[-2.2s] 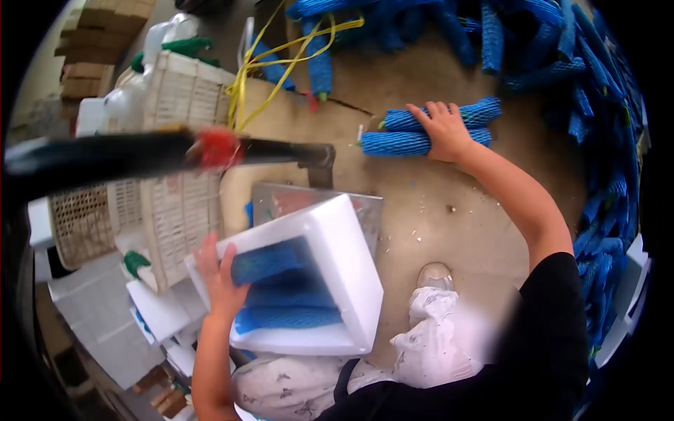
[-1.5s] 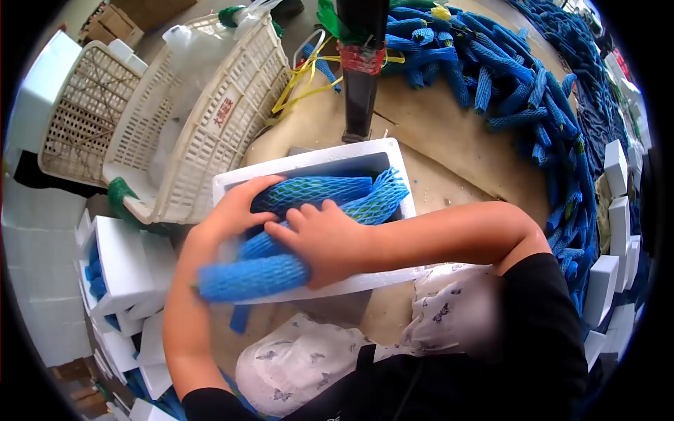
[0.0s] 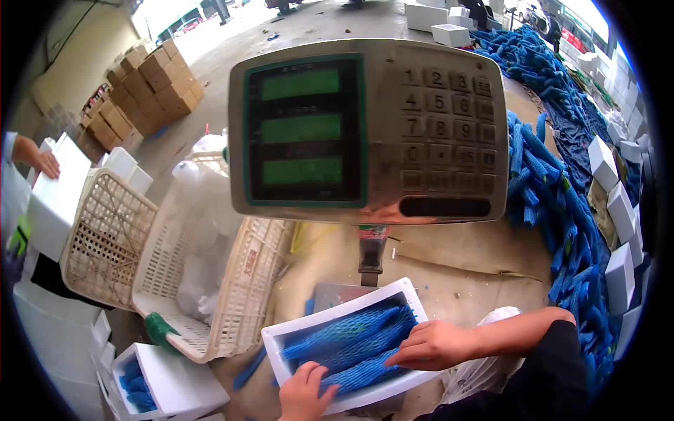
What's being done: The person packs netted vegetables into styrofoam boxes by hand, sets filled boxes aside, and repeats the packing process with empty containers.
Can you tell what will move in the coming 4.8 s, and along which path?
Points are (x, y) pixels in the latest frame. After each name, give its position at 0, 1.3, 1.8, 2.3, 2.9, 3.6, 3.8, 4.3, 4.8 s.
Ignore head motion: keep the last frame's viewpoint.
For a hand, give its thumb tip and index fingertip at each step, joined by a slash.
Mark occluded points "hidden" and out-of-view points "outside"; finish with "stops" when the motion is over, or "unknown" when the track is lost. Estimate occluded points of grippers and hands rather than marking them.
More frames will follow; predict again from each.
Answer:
pair of blue-netted vegetables: (356, 363) (368, 360) (350, 351) (350, 351) (350, 351) (350, 351) (350, 351) hidden hidden
blue-netted vegetable: hidden (425, 286) (357, 379) (353, 388) (363, 372) (358, 364) (358, 364) (365, 384) (365, 384)
blue-netted vegetable: hidden hidden (341, 330) (341, 330) (341, 330) (341, 330) (341, 330) (339, 332) (377, 284)
left hand: (334, 390)/(325, 372) (332, 383)/(322, 351) (302, 374)/(300, 360) (308, 399)/(298, 392) (330, 387)/(316, 375) (328, 370)/(315, 362) (328, 375)/(316, 358) (321, 363)/(307, 355) (322, 345)/(300, 336)
right hand: (407, 364)/(393, 359) (480, 296)/(464, 268) (411, 374)/(394, 356) (402, 395)/(388, 389) (376, 408)/(343, 404) (354, 397)/(329, 394) (361, 395)/(336, 395) (350, 346)/(335, 325) (383, 323)/(373, 274)

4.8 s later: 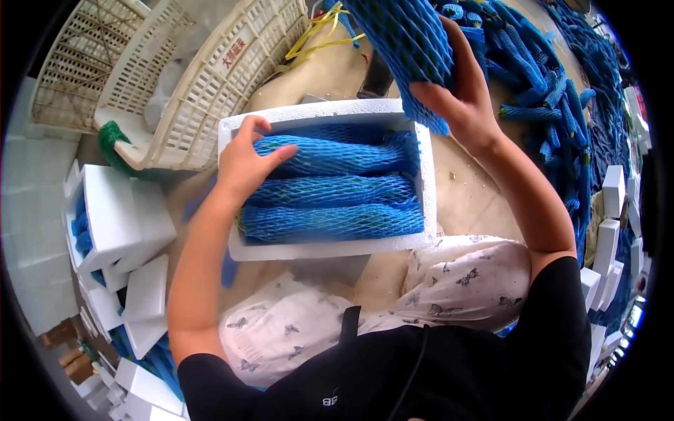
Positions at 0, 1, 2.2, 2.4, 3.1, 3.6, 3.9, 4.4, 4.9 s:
blue-netted vegetable: (405, 47) (329, 139) (319, 144) (318, 144) (309, 150) (323, 142) (321, 140) (333, 137) (333, 137)
left hand: (290, 154)/(266, 138) (263, 158)/(257, 142) (303, 204)/(280, 198) (306, 198)/(281, 185) (237, 180)/(212, 145) (276, 213)/(260, 196) (272, 212)/(264, 194) (258, 243)/(263, 221) (253, 243)/(244, 224)
right hand: (403, 100)/(407, 24) (375, 175)/(372, 160) (356, 175)/(358, 162) (359, 189)/(363, 171) (253, 147)/(241, 139) (290, 159)/(259, 151) (304, 167)/(278, 155) (278, 191)/(272, 186) (250, 208)/(259, 192)

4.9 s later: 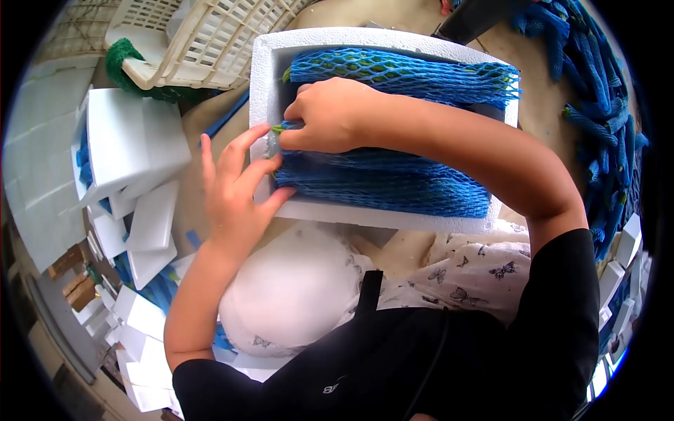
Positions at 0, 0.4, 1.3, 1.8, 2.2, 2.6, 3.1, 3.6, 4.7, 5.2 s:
white styrofoam box: (381, 128) (381, 128) (378, 121) (52, 155) (67, 155) (56, 187) (80, 184) (87, 176) (67, 146) (67, 146)
white styrofoam box: hidden hidden hidden (177, 373) (177, 373) (177, 373) (260, 380) (238, 354) (266, 140) (409, 142)
left hand: (281, 188)/(275, 165) (284, 180)/(280, 159) (274, 140)/(236, 80) unknown
right hand: (286, 145)/(298, 124) (300, 147)/(293, 129) (488, 160)/(491, 119) (32, 109)/(40, 74) (37, 139)/(53, 125) (41, 208)/(28, 209) (46, 199)/(32, 200) (46, 189)/(31, 185) (375, 149)/(361, 18) (514, 162)/(529, 97)

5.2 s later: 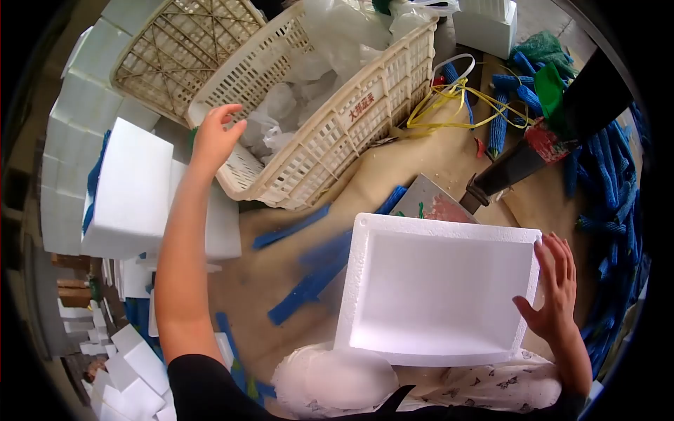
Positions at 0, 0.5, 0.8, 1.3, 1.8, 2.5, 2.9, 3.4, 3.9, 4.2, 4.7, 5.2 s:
white styrofoam box: (440, 289) (457, 322) (459, 315) (435, 271) (422, 273) stops
translucent plastic bag: (274, 118) (274, 118) (280, 130) (171, 99) (166, 298) (424, 292) (420, 294) (415, 295) (409, 297) (429, 317) stops
pair of blue-netted vegetables: hidden hidden hidden hidden hidden (631, 248) (604, 225) (584, 270) (577, 263) (597, 298) (449, 270) (443, 265)
left hand: (247, 127)/(244, 111) (281, 146)/(290, 121) (276, 127)/(275, 128) (106, 111)/(115, 89) unknown
right hand: (517, 302)/(534, 253) (470, 339)/(471, 312) (401, 371)/(396, 335) (343, 327)/(332, 271) outside/(383, 237) (563, 276)/(569, 265) (595, 205)/(603, 220) (550, 296)/(559, 291) (548, 280)/(569, 253) (563, 335)/(564, 272) (438, 291)/(434, 249) (452, 301)/(452, 261)

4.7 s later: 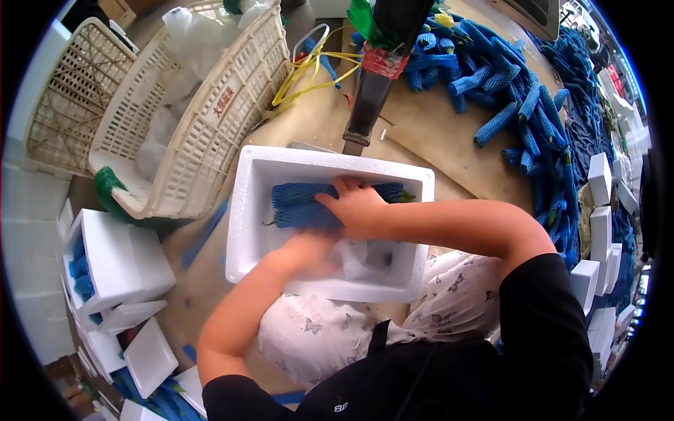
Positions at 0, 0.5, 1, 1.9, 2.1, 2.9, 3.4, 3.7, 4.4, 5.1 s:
translucent plastic bag: (353, 258) (351, 258) (357, 260) (354, 258) (351, 251) hidden hidden hidden (334, 247) (334, 247)
pair of blue-netted vegetables: (332, 204) (330, 205) (332, 206) (326, 206) (323, 204) (351, 192) (351, 192) (351, 192) (351, 192) hidden
pair of blue-netted vegetables: hidden hidden hidden hidden hidden (522, 125) (516, 123) (500, 144) (502, 176) (362, 186)
left hand: (336, 270)/(340, 234) (337, 269)/(346, 237) (345, 262)/(348, 239) (340, 257)/(347, 238) (341, 245)/(343, 224) (347, 239)/(351, 222) (363, 234)/(358, 215) (364, 234)/(357, 215) (353, 218)/(381, 195) (291, 210)/(287, 192)
right hand: (345, 233)/(322, 198) (365, 238)/(347, 203) (393, 244)/(377, 212) (390, 222)/(385, 217) (390, 215)/(382, 209) (485, 122)/(505, 123) (510, 140)/(519, 139) (486, 175)/(495, 167) (502, 234)/(504, 215) (415, 213)/(400, 171)

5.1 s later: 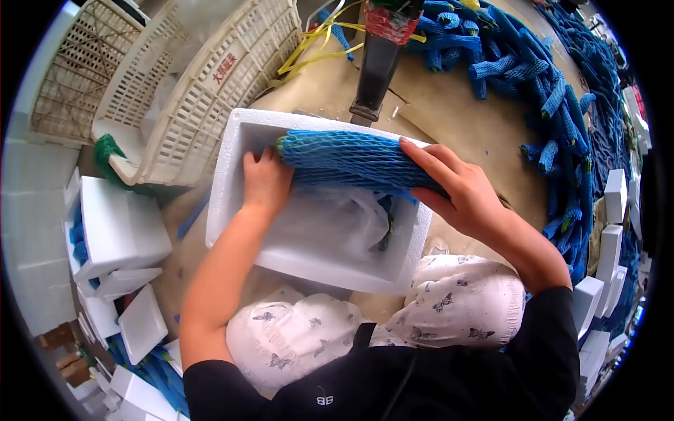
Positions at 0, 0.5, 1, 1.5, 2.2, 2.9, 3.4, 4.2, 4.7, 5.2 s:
pair of blue-netted vegetables: (358, 161) (344, 182) (325, 170) (332, 167) (336, 161) (339, 177) (326, 184) (307, 194) (331, 191) (353, 173)
blue-netted vegetable: (550, 156) (550, 156) (550, 156) (550, 156) (550, 156) (550, 156) (545, 152) (460, 90) (420, 93) (457, 145)
blue-netted vegetable: hidden hidden hidden hidden hidden hidden hidden (506, 170) (418, 73) (461, 141)
left hand: (287, 183)/(284, 164) (290, 160)/(308, 136) (276, 148)/(284, 130) (277, 145)/(287, 126) (299, 188)/(302, 171) (301, 203)/(321, 154) (275, 216)/(272, 171) (285, 210)/(286, 163) (302, 208)/(307, 167) (312, 196)/(335, 145)
right hand: (418, 198)/(403, 146) (390, 234)/(364, 195) (396, 179)/(390, 168) (418, 182)/(409, 170) (403, 188)/(395, 172) (501, 136)/(509, 121) (530, 168)/(544, 158) (499, 197)/(516, 186) (445, 106)/(442, 74) (465, 182)/(476, 159)

